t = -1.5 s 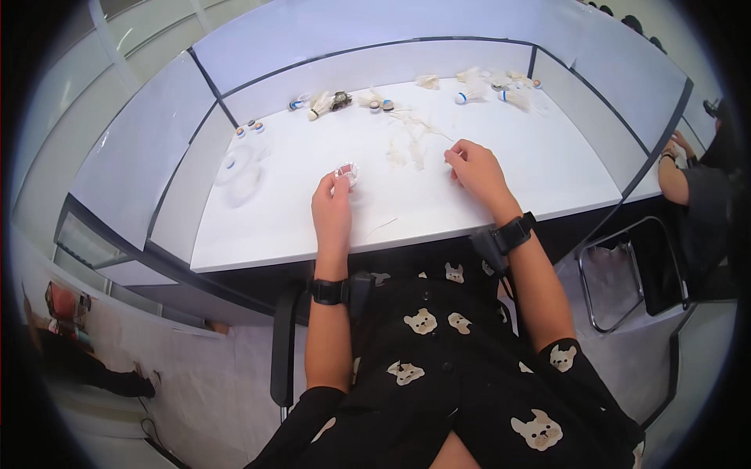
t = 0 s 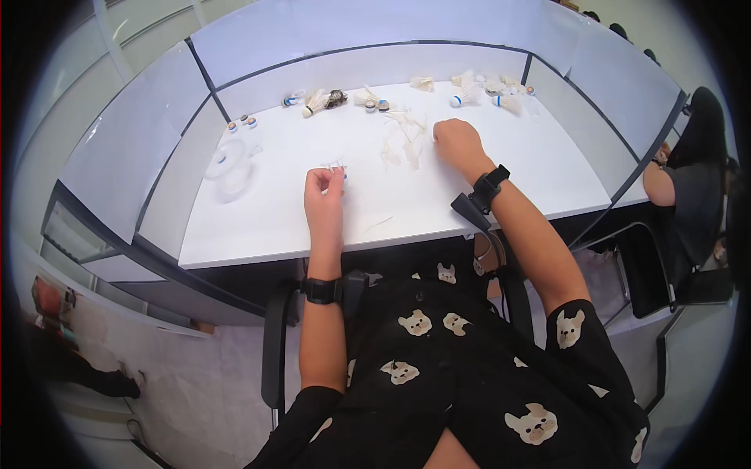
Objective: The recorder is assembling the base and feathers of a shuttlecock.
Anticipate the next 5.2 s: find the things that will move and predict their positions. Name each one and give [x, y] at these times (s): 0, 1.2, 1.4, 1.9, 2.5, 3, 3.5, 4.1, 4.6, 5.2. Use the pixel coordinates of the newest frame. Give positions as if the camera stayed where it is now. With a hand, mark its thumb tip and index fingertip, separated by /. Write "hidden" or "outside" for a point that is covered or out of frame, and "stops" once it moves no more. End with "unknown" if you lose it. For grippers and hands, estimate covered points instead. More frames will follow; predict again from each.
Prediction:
white shuttlecock base with blue band: [336, 176] [343, 174] stops
white feather: [427, 129] [370, 136] [361, 141] stops
left hand: [338, 172]/[336, 180] [350, 183]/[328, 164] [351, 189]/[335, 161] [353, 188]/[340, 166] stops
right hand: [439, 138]/[440, 137] [370, 131]/[371, 133] [363, 145]/[354, 136] [359, 140]/[355, 145] [356, 143]/[356, 144] [354, 140]/[356, 146] [353, 143]/[354, 147] stops

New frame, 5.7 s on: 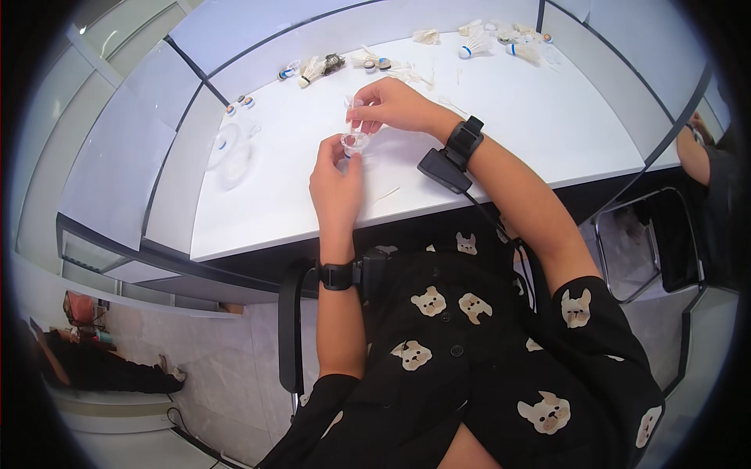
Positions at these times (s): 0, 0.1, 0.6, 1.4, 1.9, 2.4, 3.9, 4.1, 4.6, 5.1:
left hand: [355, 154]/[344, 140] [355, 153]/[344, 139] [353, 153]/[341, 139] [350, 153]/[339, 138] [349, 152]/[337, 139] [351, 155]/[340, 142] [347, 143]/[337, 133] [346, 143]/[336, 133] stops

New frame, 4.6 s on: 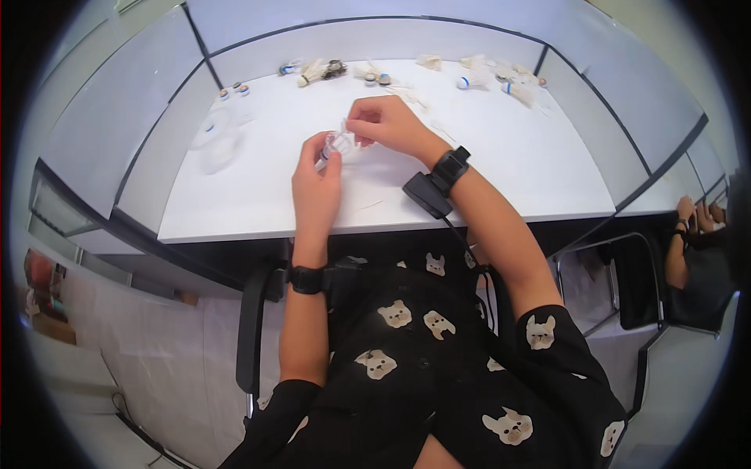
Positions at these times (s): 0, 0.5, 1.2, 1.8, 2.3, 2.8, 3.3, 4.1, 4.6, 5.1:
white feather: [347, 127] [343, 123] [344, 126] [351, 126] [352, 130] stops
left hand: [333, 153]/[328, 137] [328, 151]/[323, 138] [328, 152]/[324, 138] [333, 153]/[329, 140] [334, 157]/[330, 145] [353, 159]/[349, 145] [335, 156]/[329, 142] [345, 159]/[337, 144] stops
right hand: [348, 127]/[352, 132] [344, 121]/[350, 130] [345, 117]/[353, 131] [347, 108]/[357, 126] [397, 115]/[404, 128] [465, 144]/[472, 156] [500, 167]/[503, 183] [520, 172]/[520, 170] [461, 155]/[467, 125] [462, 159]/[466, 133]

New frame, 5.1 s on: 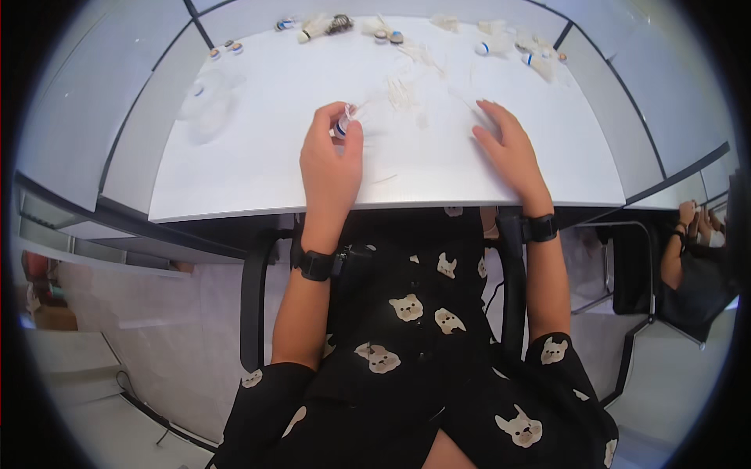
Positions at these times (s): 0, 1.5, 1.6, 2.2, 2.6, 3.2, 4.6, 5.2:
white shuttlecock base with blue band: [345, 123] [334, 120] [335, 120] [319, 120] [317, 121] [330, 120] [342, 124] [341, 122]
white feather: [368, 101] [353, 101] [355, 100] hidden hidden hidden [360, 98] [362, 97]
left hand: [355, 125]/[346, 111] [338, 124]/[330, 109] [335, 124]/[328, 110] [318, 119]/[314, 105] [314, 123]/[309, 109] [329, 122]/[324, 109] [353, 124]/[340, 110] [353, 125]/[339, 110]
right hand: [478, 133]/[484, 106] [465, 138]/[470, 119] [464, 138]/[469, 120] [455, 131]/[464, 122] [448, 139]/[454, 123] [458, 137]/[461, 120] [480, 139]/[479, 121] [476, 139]/[476, 122]

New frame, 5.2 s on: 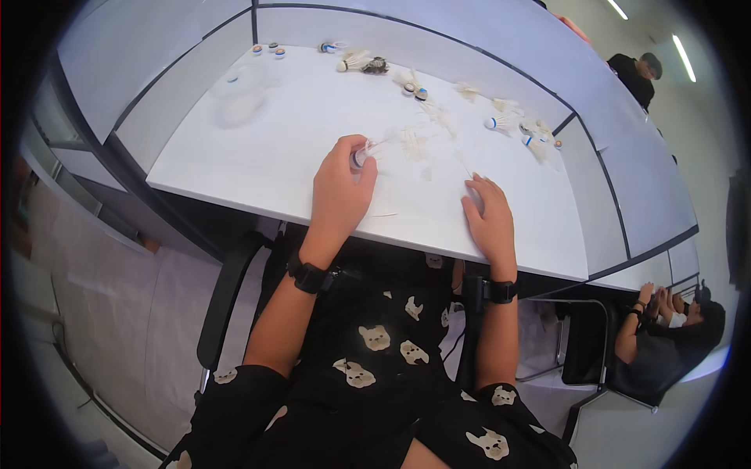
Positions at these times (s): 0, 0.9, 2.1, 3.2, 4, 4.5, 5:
white shuttlecock base with blue band: [361, 156] [373, 114] [404, 122] [405, 113] [404, 113] [406, 116] [408, 117]
white feather: [386, 140] [395, 100] [433, 121] [433, 119] [433, 116] [433, 113] [434, 110]
left hand: [371, 162]/[362, 145] [388, 125]/[382, 102] [409, 118]/[409, 103] [409, 125]/[410, 104] [408, 126]/[407, 105] [410, 128]/[410, 110] [410, 131]/[412, 112]
right hand: [469, 201]/[472, 186] [471, 157]/[476, 146] [449, 134]/[446, 130] [443, 128]/[443, 112] [436, 124]/[440, 115] [441, 113]/[440, 111] [447, 108]/[447, 106]

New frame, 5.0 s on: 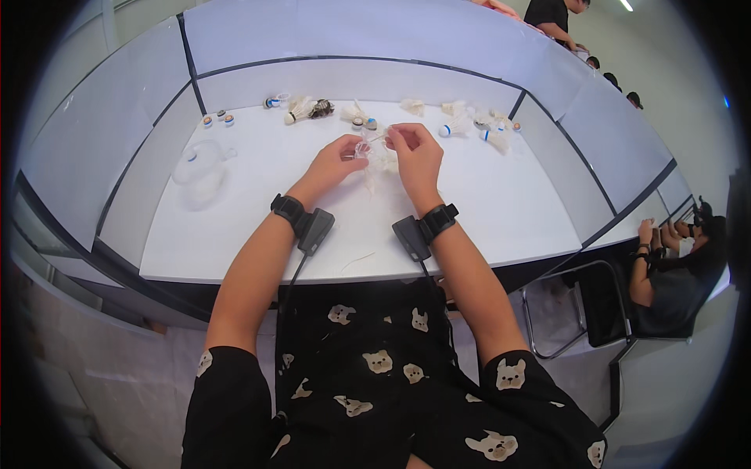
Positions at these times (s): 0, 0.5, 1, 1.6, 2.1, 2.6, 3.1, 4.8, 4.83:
right hand: [392, 131]/[393, 129] [389, 134]/[389, 133] [389, 136]/[390, 134] [387, 139]/[389, 137] [382, 144]/[385, 142] [381, 146]/[385, 144] [380, 147]/[385, 146] stops

